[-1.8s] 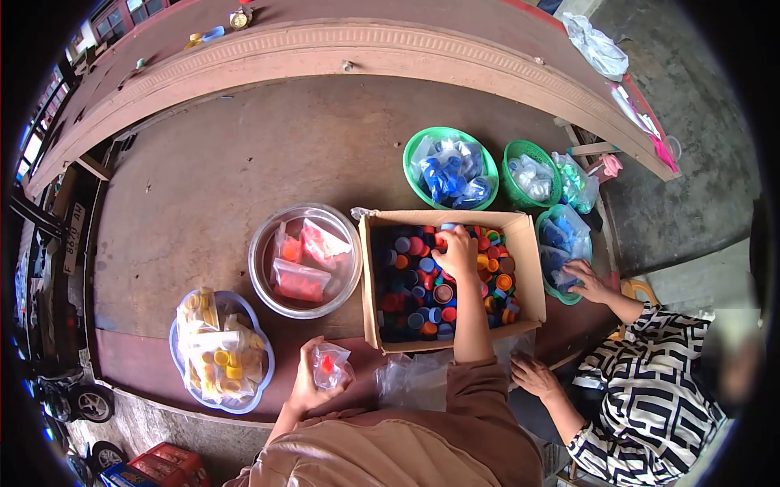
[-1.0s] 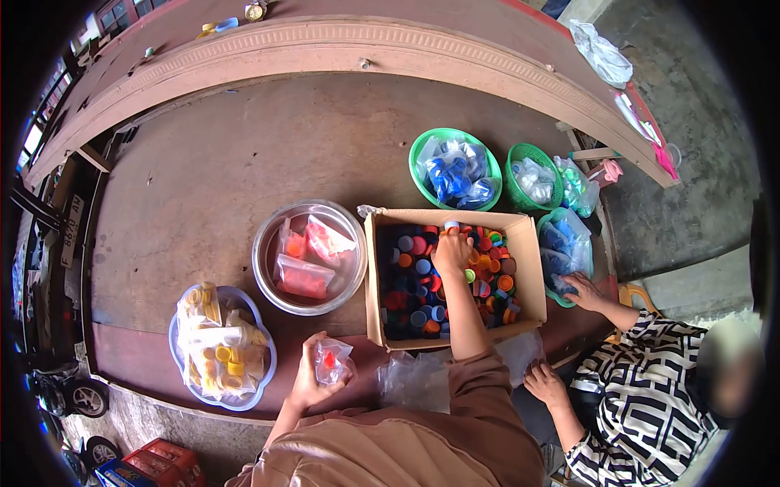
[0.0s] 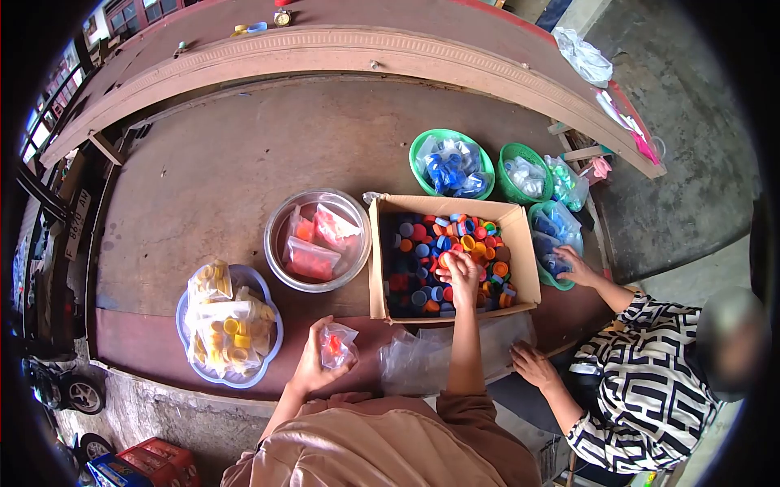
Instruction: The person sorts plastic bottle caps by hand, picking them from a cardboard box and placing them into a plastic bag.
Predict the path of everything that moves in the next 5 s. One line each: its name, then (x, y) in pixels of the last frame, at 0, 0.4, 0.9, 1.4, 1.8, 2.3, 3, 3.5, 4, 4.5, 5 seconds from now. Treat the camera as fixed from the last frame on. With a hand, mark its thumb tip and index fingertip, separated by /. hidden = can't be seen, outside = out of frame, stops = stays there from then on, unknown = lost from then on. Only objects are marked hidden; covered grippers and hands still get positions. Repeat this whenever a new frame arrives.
clear plastic bag of red caps: (338, 346) (338, 354) (337, 358) (338, 359) (337, 359) (333, 355) (324, 340) (350, 357) (343, 415) (313, 443) (305, 415)
left hand: (352, 365)/(331, 319) (353, 374)/(330, 328) (353, 378)/(329, 333) (354, 379)/(330, 334) (353, 377)/(330, 333) (349, 373)/(324, 329) (340, 356)/(313, 296) (372, 398)/(307, 324) (330, 423)/(322, 403) (305, 445)/(298, 425) (290, 436)/(290, 416)
right hand: (447, 255)/(450, 251) (454, 256)/(450, 250) (462, 252)/(457, 247) (453, 257)/(452, 240) (455, 254)/(448, 244) (451, 257)/(445, 246) (427, 275)/(435, 266) (363, 375)/(371, 342) (422, 380)/(424, 356) (342, 436)/(338, 430) (345, 430)/(337, 382)

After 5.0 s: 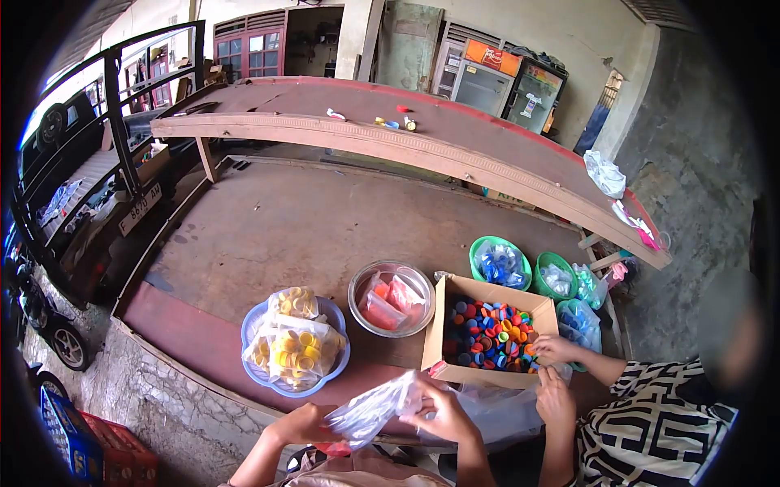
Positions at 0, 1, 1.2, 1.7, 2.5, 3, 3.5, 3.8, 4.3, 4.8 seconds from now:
clear plastic bag of red caps: (366, 414) (393, 396) (396, 394) (394, 395) (393, 392) (396, 392) (389, 354) (387, 371) (391, 355) (388, 370)
left hand: (337, 438)/(341, 421) (361, 418)/(363, 404) (356, 416)/(359, 402) (354, 414)/(356, 402) (360, 415)/(355, 400) (361, 417)/(353, 404) (376, 403)/(375, 390) (355, 411)/(361, 415) (366, 385)/(367, 387) (371, 389)/(365, 392)
right hand: (406, 424)/(410, 381) (449, 378)/(453, 372) (457, 381)/(464, 373) (444, 380)/(448, 371) (430, 368)/(434, 348) (453, 355)/(462, 337) (386, 406)/(387, 402) (396, 413)/(394, 411) (408, 389)/(407, 385) (406, 391)/(408, 393)

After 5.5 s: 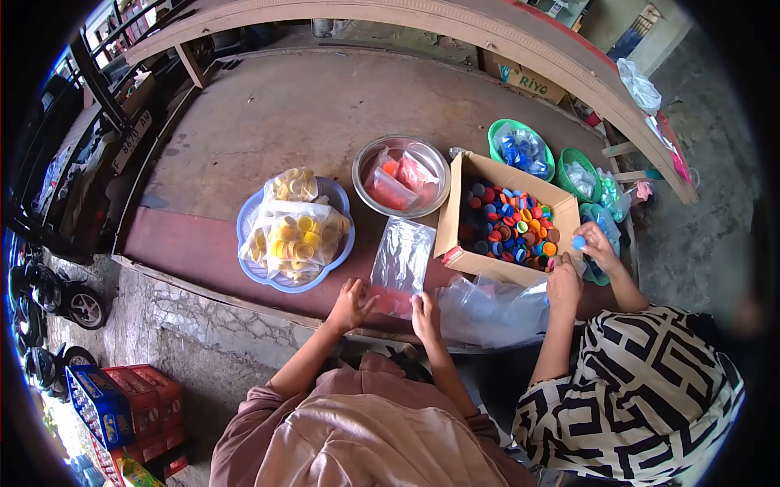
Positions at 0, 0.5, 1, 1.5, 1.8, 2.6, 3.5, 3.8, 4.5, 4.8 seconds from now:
clear plastic bag of red caps: (401, 268) (402, 263) (399, 259) (402, 268) (403, 267) (399, 261) (395, 276) (394, 285) stops
left hand: (375, 296)/(366, 291) (381, 277)/(378, 281) (382, 277)/(381, 270) (383, 287)/(383, 284) (387, 271)/(388, 266) (382, 267)/(384, 258) (364, 261)/(366, 264) (362, 281)/(362, 277) (362, 302)/(361, 293) (360, 297)/(356, 294)
right hand: (413, 294)/(416, 297) (415, 285)/(415, 289) (410, 290)/(413, 289) (418, 279)/(415, 273) (425, 265)/(420, 259) (435, 245)/(431, 239) (421, 273)/(420, 272) (420, 290)/(424, 288) (419, 306)/(423, 299) (417, 303)/(426, 296)

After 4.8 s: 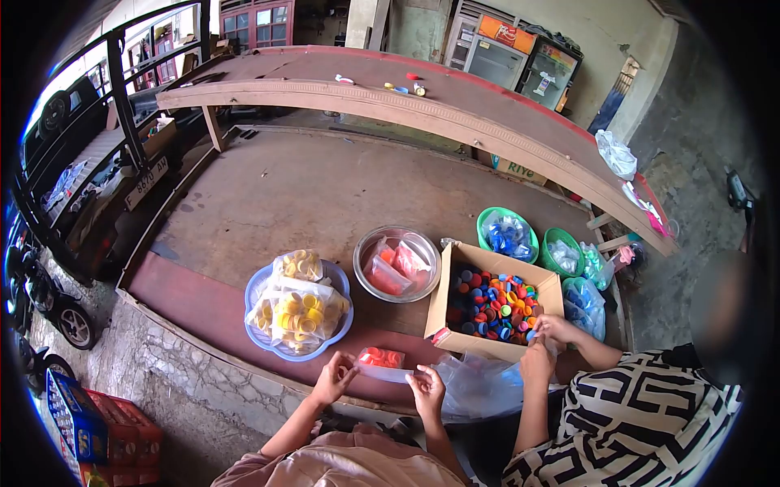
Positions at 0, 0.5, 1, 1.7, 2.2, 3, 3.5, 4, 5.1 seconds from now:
clear plastic bag of red caps: (383, 363) (382, 363) (383, 362) (384, 363) (382, 358) (383, 355) (382, 345) stops
left hand: (356, 369)/(352, 366) (355, 368)/(352, 367) (358, 367)/(352, 357) (359, 374)/(360, 361) (361, 351)/(360, 347) (360, 350)/(362, 343) (366, 344)/(366, 338) (364, 338)/(366, 330) (364, 326)/(365, 320)
right hand: (408, 376)/(416, 370) (404, 380)/(410, 372) (404, 380)/(416, 362) (403, 377)/(409, 365) (408, 356)/(408, 349) (406, 358)/(409, 348) (409, 350)/(409, 342) (408, 347)/(409, 335) (408, 336)/(408, 326)

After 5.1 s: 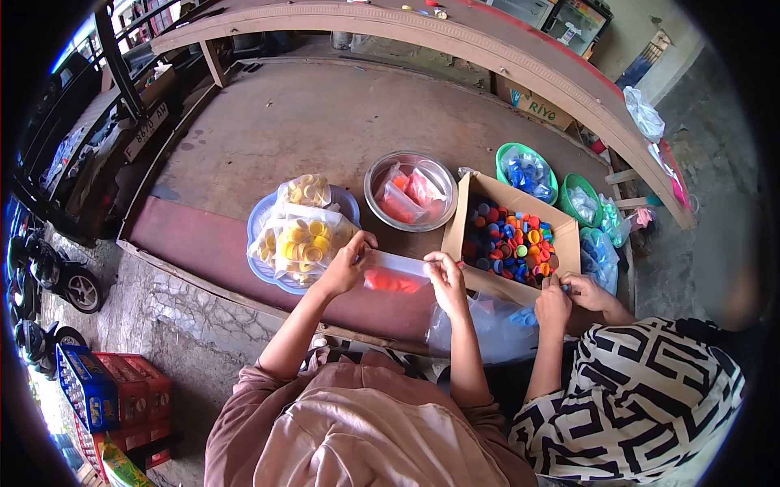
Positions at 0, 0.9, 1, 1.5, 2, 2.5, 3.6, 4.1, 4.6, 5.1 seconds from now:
clear plastic bag of red caps: (395, 273) (391, 281) (390, 280) (429, 185) (418, 192) (425, 192) stops
empty clear plastic bag: hidden hidden hidden hidden hidden (489, 313) (401, 290) (392, 284) (404, 277) (400, 276)
left hand: (375, 255)/(376, 249) (374, 249)/(379, 250) (372, 245)/(378, 248) (365, 239)/(380, 242) (360, 266)/(370, 266) (382, 278)/(389, 277) (333, 316)/(337, 315) (364, 305)/(373, 299) (381, 298)/(391, 296) (372, 271)/(378, 278)
right hand: (422, 268)/(422, 258) (412, 281)/(413, 266) (406, 286)/(410, 267) (432, 198)/(445, 190) (425, 209)/(434, 197) (460, 305)/(474, 303) (386, 317)/(391, 307) (394, 309)/(400, 306) (423, 284)/(429, 284) (409, 284)/(407, 285)

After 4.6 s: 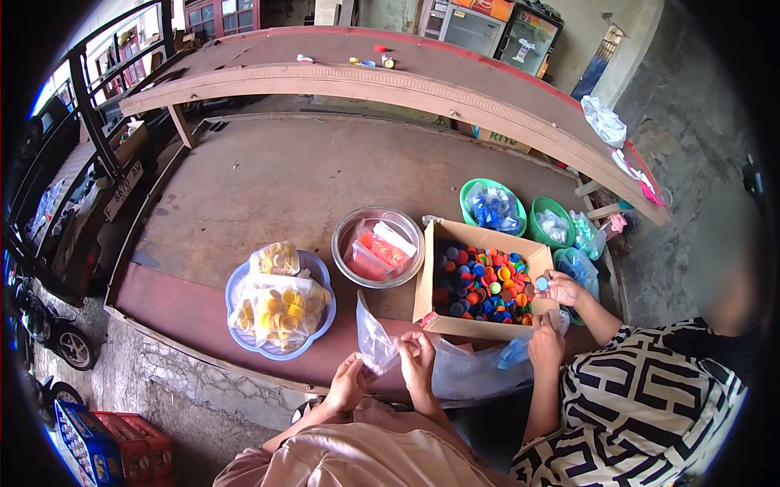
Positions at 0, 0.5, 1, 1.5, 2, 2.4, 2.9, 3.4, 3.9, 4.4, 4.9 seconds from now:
empty clear plastic bag: (375, 338) (372, 337) (376, 359) (378, 337) (380, 332) (376, 324) (387, 318) (389, 313) (361, 321) (379, 340) (386, 332)
left hand: (357, 358)/(367, 356) (346, 334)/(352, 341) (367, 352)/(382, 359) (347, 316)/(367, 316) (364, 335)/(362, 316) (357, 329)/(352, 323) (372, 343)/(373, 328) (365, 338)/(369, 327) (355, 339)/(359, 324) (384, 371)/(390, 322) (384, 358)/(380, 308)
right hand: (396, 341)/(402, 340) (383, 342)/(380, 343) (390, 340)/(388, 349) (403, 318)/(394, 317) (397, 322)/(395, 300) (383, 337)/(402, 313) (391, 337)/(395, 317) (390, 343)/(385, 332) (377, 349)/(377, 340) (376, 359)/(387, 329) (460, 298)/(463, 289)

